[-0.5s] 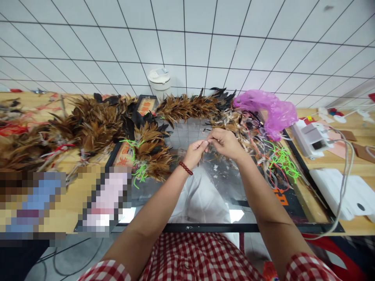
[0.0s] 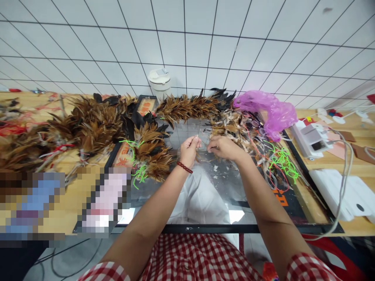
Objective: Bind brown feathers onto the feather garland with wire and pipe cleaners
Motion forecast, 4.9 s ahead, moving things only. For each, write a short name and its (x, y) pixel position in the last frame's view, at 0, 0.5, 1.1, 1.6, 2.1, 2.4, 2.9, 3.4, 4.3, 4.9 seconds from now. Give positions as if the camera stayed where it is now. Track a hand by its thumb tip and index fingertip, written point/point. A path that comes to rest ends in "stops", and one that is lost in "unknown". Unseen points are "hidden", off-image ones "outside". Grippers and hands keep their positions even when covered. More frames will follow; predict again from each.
small brown feather bunch: (197, 151) (201, 150) (198, 150) (203, 151) (204, 149) (200, 149) (203, 151) (200, 150) (202, 150) (204, 150)
left hand: (199, 136)/(201, 142) (204, 138)/(205, 142) (201, 137)/(203, 143) (206, 141)/(208, 146) (205, 141)/(209, 144) (201, 138)/(205, 142) (206, 140)/(208, 145) (203, 138)/(204, 143) (204, 139)/(205, 144) (209, 142)/(210, 147)
right hand: (213, 150)/(210, 153) (204, 140)/(204, 142) (217, 149)/(216, 151) (215, 139)/(210, 140) (211, 139)/(209, 141) (211, 139)/(208, 141) (211, 136)/(208, 138) (216, 148)/(219, 148) (209, 140)/(204, 133) (209, 140)/(206, 143)

